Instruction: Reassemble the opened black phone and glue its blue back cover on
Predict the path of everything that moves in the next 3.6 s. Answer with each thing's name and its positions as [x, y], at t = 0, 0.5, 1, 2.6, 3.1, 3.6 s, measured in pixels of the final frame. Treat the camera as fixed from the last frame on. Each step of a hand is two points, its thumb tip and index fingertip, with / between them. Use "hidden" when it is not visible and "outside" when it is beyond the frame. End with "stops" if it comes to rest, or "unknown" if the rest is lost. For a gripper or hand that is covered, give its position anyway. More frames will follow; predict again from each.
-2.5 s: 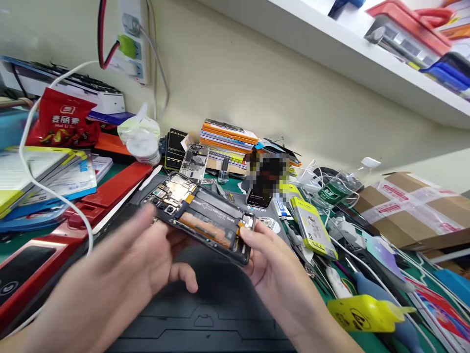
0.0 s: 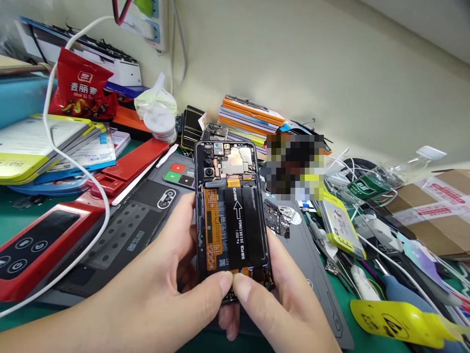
opened black phone: [234, 220] [232, 220] [228, 221] [211, 212] [232, 232] [206, 300]
right hand: [226, 266]/[223, 243] [222, 266]/[221, 229] [227, 284]/[218, 228] [240, 254]/[242, 221] [286, 204]/[272, 187] [272, 228]/[258, 213]

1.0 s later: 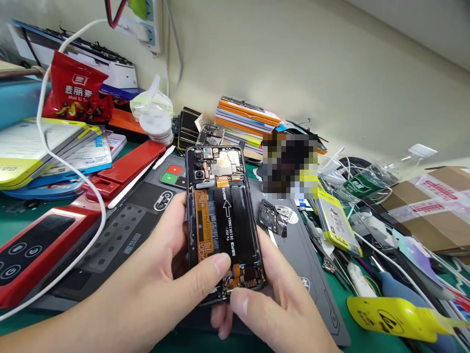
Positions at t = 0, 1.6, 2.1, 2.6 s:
opened black phone: [223, 222] [206, 213] [228, 233] [201, 300]
right hand: [222, 284]/[214, 229] [236, 254]/[238, 221] [281, 204]/[268, 187] [267, 227]/[254, 213]

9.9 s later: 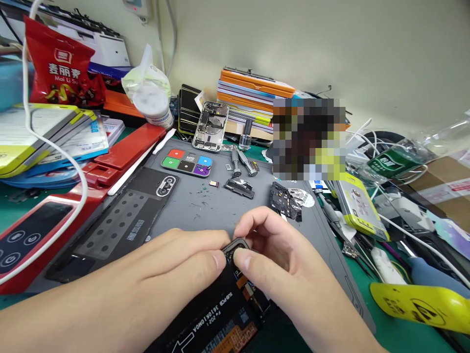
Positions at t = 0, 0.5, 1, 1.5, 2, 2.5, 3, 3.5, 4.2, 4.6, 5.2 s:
opened black phone: [197, 326] [198, 327] [191, 339] outside outside [193, 352] [202, 329] [200, 330] [209, 323] [220, 315] [217, 313]
small black speaker cover: [239, 188] [239, 188] [239, 188] [239, 188] [239, 188] [239, 188] [239, 188] [239, 188] [254, 194] [251, 208] [275, 199]
right hand: [227, 243]/[238, 240] [226, 253]/[240, 242] [224, 280]/[241, 253] [227, 318]/[244, 284] [226, 299]/[242, 285] [239, 292]/[247, 270] [243, 241]/[249, 249] [259, 192]/[254, 174] [265, 193]/[255, 195] [263, 208]/[257, 211] [273, 198]/[269, 171]

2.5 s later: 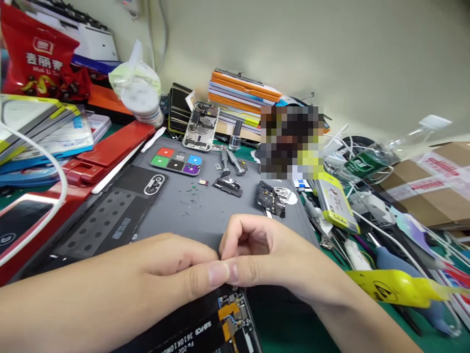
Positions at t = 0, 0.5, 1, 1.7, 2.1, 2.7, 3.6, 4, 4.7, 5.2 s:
opened black phone: [180, 335] [189, 314] [187, 317] [196, 311] [206, 302] [204, 301] [201, 279] [197, 270] [208, 264] [213, 263]
small black speaker cover: [228, 186] [228, 186] [228, 186] [243, 191] [239, 205] [261, 195] [280, 183] [269, 186] [237, 204] [227, 205]
left hand: [224, 275]/[219, 293] [234, 248]/[234, 281] [227, 237]/[217, 268] [231, 240]/[218, 271] [234, 242]/[223, 275] [230, 238]/[220, 270] [219, 204]/[222, 237] [212, 198]/[215, 231] [206, 194]/[213, 225] [208, 198]/[218, 211]
right hand: [223, 278]/[233, 260] [228, 233]/[235, 241] [247, 190]/[243, 173] [252, 191]/[244, 192] [250, 204]/[244, 207] [258, 195]/[256, 170] [266, 182]/[254, 169] [283, 176]/[252, 179] [248, 205]/[251, 198] [240, 206]/[240, 204]

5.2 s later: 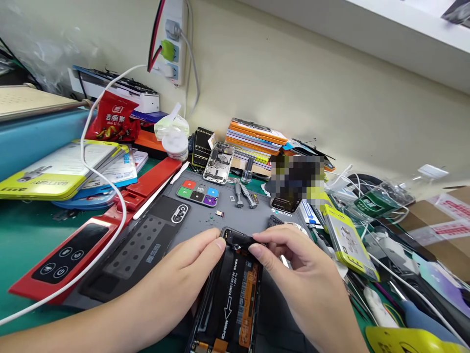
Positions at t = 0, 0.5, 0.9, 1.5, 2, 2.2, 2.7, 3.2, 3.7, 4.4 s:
opened black phone: [229, 298] [232, 299] [233, 301] [225, 306] [222, 307] [221, 312] [221, 309] [223, 316] [222, 316] [222, 320]
small black speaker cover: [241, 240] [244, 241] [241, 243] [239, 246] [239, 248] [238, 253] [236, 249] [240, 255] [239, 257] [240, 262]
left hand: [226, 234]/[233, 245] [227, 238]/[232, 259] [227, 239]/[232, 244] [230, 237]/[232, 266] [224, 239]/[226, 264] [222, 241]/[225, 250] [225, 234]/[234, 244] [229, 240]/[236, 255] [229, 242]/[226, 272] [238, 253]/[241, 261]
right hand: [254, 243]/[253, 241] [258, 236]/[258, 241] [254, 241]/[254, 248] [254, 243]/[253, 237] [254, 251]/[240, 253] [248, 257]/[237, 256] [250, 263]/[239, 232] [245, 264]/[238, 243] [258, 239]/[238, 246] [245, 263]/[237, 253]

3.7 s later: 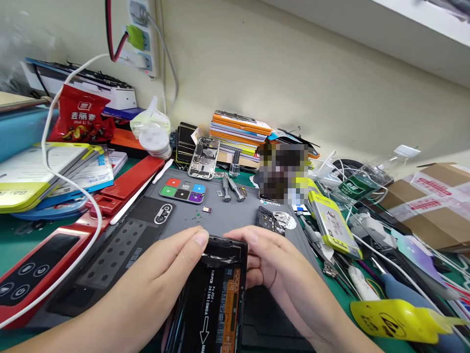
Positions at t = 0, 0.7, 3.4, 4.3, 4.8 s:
opened black phone: [209, 312] [210, 315] [233, 275] stops
left hand: [211, 237]/[211, 267] [221, 247]/[228, 254] outside outside outside
right hand: [239, 231]/[222, 240] [226, 256]/[222, 247] outside outside [265, 205]/[248, 204]

